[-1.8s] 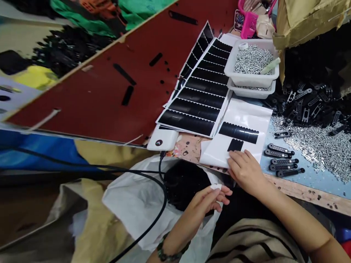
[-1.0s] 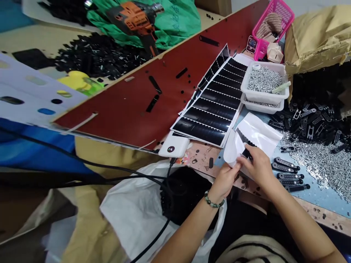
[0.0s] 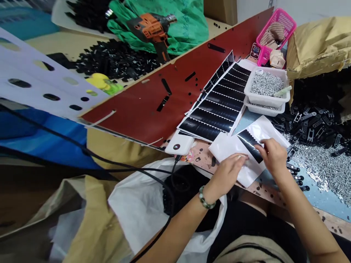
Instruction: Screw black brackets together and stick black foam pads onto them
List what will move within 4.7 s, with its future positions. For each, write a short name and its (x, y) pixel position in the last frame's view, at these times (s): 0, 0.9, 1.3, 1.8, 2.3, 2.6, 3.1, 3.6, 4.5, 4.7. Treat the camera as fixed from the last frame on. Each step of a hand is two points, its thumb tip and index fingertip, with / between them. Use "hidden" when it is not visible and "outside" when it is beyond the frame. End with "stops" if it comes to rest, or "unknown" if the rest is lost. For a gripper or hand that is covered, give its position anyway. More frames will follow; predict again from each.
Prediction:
short strip of black foam pads: (262, 163) (278, 196) (280, 197) (283, 194) (278, 190) (278, 190) (278, 191) (278, 186) hidden hidden
bunch of assembled black brackets: (296, 176) (296, 176) (296, 176) (296, 176) (296, 176) (296, 176) (296, 176) (290, 170) (283, 170) (284, 169)
left hand: (246, 158)/(252, 160) (274, 191)/(284, 185) (274, 190)/(286, 184) (281, 188)/(286, 187) (277, 185)/(285, 179) (276, 185)/(285, 179) (274, 185)/(285, 179) (278, 183)/(287, 177) (273, 177)/(279, 169) (274, 178)/(279, 169)
right hand: (253, 146)/(257, 145) (294, 180)/(294, 180) (292, 180)/(292, 181) (289, 188)/(287, 185) (295, 172)/(292, 173) (293, 173)/(290, 174) (294, 172)/(292, 174) (292, 174)/(296, 169) (285, 166)/(283, 167) (286, 166)/(288, 163)

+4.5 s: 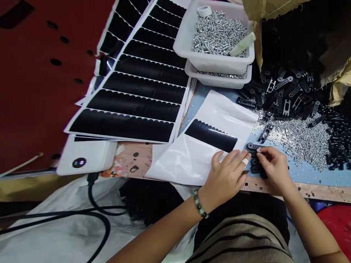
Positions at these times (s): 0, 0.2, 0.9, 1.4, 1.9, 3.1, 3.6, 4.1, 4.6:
bunch of assembled black brackets: (256, 159) (257, 159) (260, 160) (262, 162) (270, 165) hidden hidden hidden hidden
black plastic bracket: (265, 134) (265, 134) (265, 134) (265, 134) (265, 134) (266, 131) (271, 155) (280, 147) (290, 153)
small black link piece: hidden hidden hidden hidden hidden hidden hidden (297, 145) (298, 152)
left hand: (245, 170)/(252, 158) (246, 171)/(252, 158) (250, 162)/(254, 151) (253, 161)/(255, 151) (266, 173)/(267, 149) (215, 225)/(226, 204) (269, 158)/(267, 157) (282, 149)/(279, 149) (290, 157)/(281, 158)
right hand: (259, 153)/(257, 153) (260, 153)/(263, 149) (261, 144)/(258, 147) (260, 145)/(266, 137) (265, 172)/(267, 154) (263, 135)/(267, 124) (319, 131)/(316, 125) (300, 144)/(297, 139) (295, 154)/(291, 150)

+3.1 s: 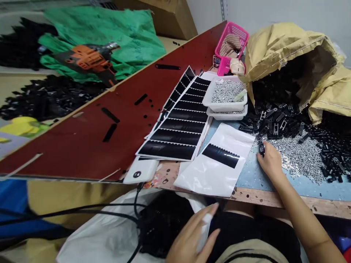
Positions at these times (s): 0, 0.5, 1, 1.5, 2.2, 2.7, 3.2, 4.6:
black plastic bracket: (262, 148) (265, 166) (272, 158) (280, 163) (278, 172) (269, 175) (266, 172) (266, 172)
black plastic bracket: hidden hidden (304, 135) (304, 135) (304, 135) (304, 135) (273, 141) (263, 154)
small black link piece: hidden hidden (285, 155) (288, 161) (282, 174) (276, 178) stops
left hand: (220, 222)/(227, 199) (265, 170)/(264, 170) (275, 161)/(274, 162) (282, 167)/(276, 169) (278, 172)/(280, 173) (268, 175)/(273, 174) (283, 137)/(282, 140) (267, 154)/(262, 159)
right hand: (261, 152)/(264, 143) (310, 144)/(306, 139) (289, 155)/(287, 151) (286, 164)/(284, 161) (285, 178)/(281, 173) (299, 143)/(304, 139) (303, 138)/(298, 136) (271, 159)/(272, 159)

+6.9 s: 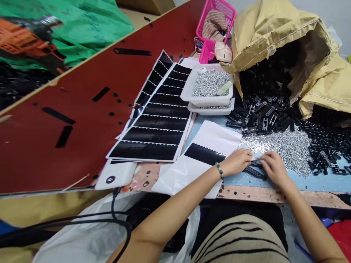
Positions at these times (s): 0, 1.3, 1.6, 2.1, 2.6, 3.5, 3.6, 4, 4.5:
black plastic bracket: hidden (263, 138) (264, 140) (255, 146) (259, 153) (254, 156) (254, 155) (252, 159) (252, 159)
black plastic bracket: hidden hidden hidden hidden hidden hidden hidden (265, 125) (254, 133)
small black link piece: hidden (273, 136) (273, 140) (262, 147) (263, 155) (258, 159) (258, 158) (260, 163) (260, 163)
left hand: (252, 162)/(256, 163) (266, 145)/(266, 140) (266, 146)/(261, 148) (256, 153)/(256, 151) (257, 155)/(259, 157) (254, 156)/(257, 157) (253, 157)/(255, 158) (253, 153)/(257, 149) (262, 134)/(261, 133)
right hand: (261, 158)/(259, 153) (268, 139)/(271, 137) (269, 142)/(273, 144) (264, 158)/(266, 157) (266, 158)/(261, 156) (262, 162)/(258, 161) (262, 161)/(259, 160) (265, 128)/(267, 124) (298, 125)/(296, 123)

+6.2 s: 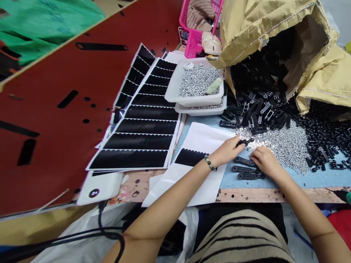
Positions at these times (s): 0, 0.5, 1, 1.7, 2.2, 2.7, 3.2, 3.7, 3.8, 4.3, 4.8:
black plastic bracket: (242, 142) (242, 147) (249, 159) (252, 164) stops
black plastic bracket: hidden hidden hidden (255, 140) (252, 134) (258, 137) (257, 143) (256, 153) (257, 152) (249, 144) (255, 157)
small black link piece: (251, 140) (250, 147) (253, 160) (257, 165) (257, 165) (257, 165) (257, 165) hidden hidden hidden hidden
small black link piece: hidden hidden hidden hidden hidden (288, 133) (264, 143) (263, 153) (263, 152) (258, 142) (258, 158)
left hand: (246, 145)/(245, 147) (244, 150)/(247, 149) (247, 156)/(250, 161) (253, 146)/(254, 144) (258, 134)/(258, 133) (262, 141)/(263, 137) (262, 147)/(259, 146) (263, 158)/(254, 160) (262, 158)/(255, 160) (251, 147)/(252, 145) (254, 156)/(255, 159)
right hand: (252, 158)/(252, 158) (253, 157)/(254, 156) (257, 162)/(252, 160) (261, 137)/(260, 133) (276, 137)/(271, 133) (290, 135)/(288, 132) (264, 145)/(264, 144) (264, 154)/(264, 155) (264, 154)/(264, 154) (256, 158)/(258, 160) (261, 161)/(257, 158)

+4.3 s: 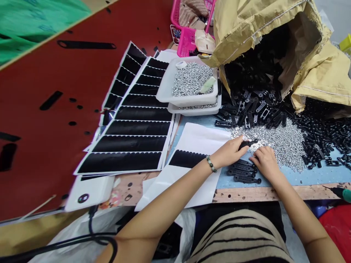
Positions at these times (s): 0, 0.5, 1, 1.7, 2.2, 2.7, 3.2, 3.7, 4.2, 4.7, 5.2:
black plastic bracket: (245, 144) (251, 156) (249, 159) hidden hidden (251, 160) (249, 160) stops
small black link piece: (254, 142) (254, 157) (254, 160) hidden hidden (257, 161) hidden hidden hidden hidden hidden
left hand: (247, 146)/(248, 145) (250, 156)/(252, 159) (249, 157)/(251, 158) (278, 142)/(280, 140) (286, 134)/(287, 136) (250, 154)/(252, 154) (248, 163)/(249, 166) (243, 161)/(247, 159) (280, 140)/(281, 140) (273, 135)/(276, 134) (240, 172)/(245, 171)
right hand: (252, 158)/(255, 159) (258, 160)/(253, 157) (255, 168)/(254, 161) (288, 144)/(289, 141) (293, 142)/(289, 140) (266, 153)/(262, 152) (253, 159)/(248, 159) (250, 160)/(247, 157) (287, 139)/(286, 140) (266, 162)/(264, 160) (254, 170)/(250, 171)

